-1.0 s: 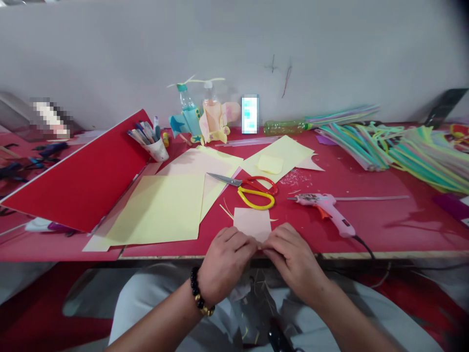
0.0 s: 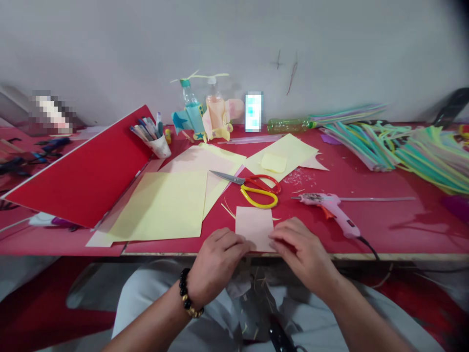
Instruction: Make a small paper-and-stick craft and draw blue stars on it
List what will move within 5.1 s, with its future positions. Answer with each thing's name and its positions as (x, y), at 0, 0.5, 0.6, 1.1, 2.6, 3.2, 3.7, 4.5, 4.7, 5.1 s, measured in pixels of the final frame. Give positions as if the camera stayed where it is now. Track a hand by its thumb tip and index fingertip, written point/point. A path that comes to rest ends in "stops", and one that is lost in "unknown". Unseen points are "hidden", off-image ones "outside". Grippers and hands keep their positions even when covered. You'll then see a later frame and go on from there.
small pink paper square: (255, 229) (258, 242) (259, 244) (273, 233) (273, 239) (278, 238) (279, 238) (276, 235) stops
left hand: (247, 252)/(255, 249) (249, 236)/(255, 232) (255, 223)/(256, 218) (280, 207)/(279, 206) (280, 214)/(278, 214) (279, 210)/(277, 211) (282, 211)/(279, 214) (278, 209)/(276, 212) (276, 207)/(275, 210) (275, 207)/(274, 209)
right hand: (274, 240)/(268, 240) (267, 224)/(266, 224) (268, 225)/(268, 226) (291, 212)/(288, 212) (284, 218)/(278, 217) (289, 215)/(284, 211) (288, 212)/(281, 211) (287, 212)/(282, 210) stops

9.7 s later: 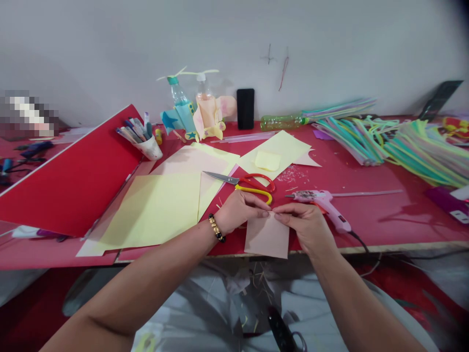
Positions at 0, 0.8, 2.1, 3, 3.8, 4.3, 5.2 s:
left hand: (273, 215)/(271, 211) (269, 214)/(266, 209) (265, 210)/(264, 206) (270, 213)/(266, 212) (267, 208)/(266, 208) stops

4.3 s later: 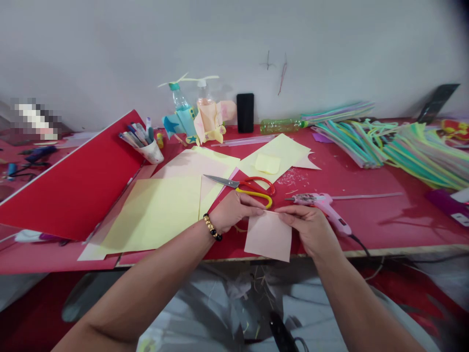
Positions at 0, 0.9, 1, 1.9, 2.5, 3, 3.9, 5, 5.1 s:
small pink paper square: (269, 236) (266, 234) (266, 235) (267, 235) (266, 237) (268, 236) (267, 245) stops
left hand: (268, 213)/(266, 209) (267, 211)/(267, 209) (267, 211)/(267, 210) (268, 215)/(266, 211) (268, 217)/(266, 216) (269, 213)/(266, 218) (273, 216)/(269, 220) stops
right hand: (278, 214)/(276, 210) (276, 215)/(273, 213) (276, 216)/(272, 212) (276, 215)/(273, 213) (274, 216)/(270, 219) (276, 216)/(273, 218) (275, 217)/(271, 221) stops

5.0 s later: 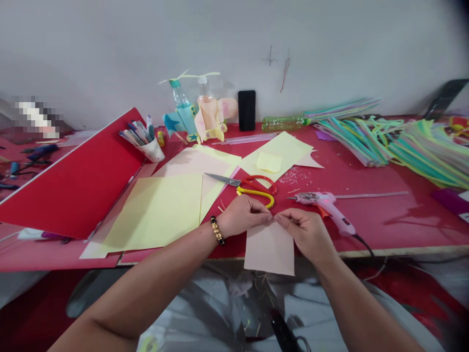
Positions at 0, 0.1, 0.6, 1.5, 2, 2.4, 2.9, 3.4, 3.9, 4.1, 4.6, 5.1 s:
left hand: (278, 219)/(273, 222) (278, 219)/(272, 223) (270, 212)/(268, 213) (277, 216)/(273, 219) (277, 217)/(273, 220) (274, 216)/(272, 221) (275, 218)/(273, 220) (278, 219)/(272, 221) (275, 219)/(271, 222) (276, 217)/(272, 223) stops

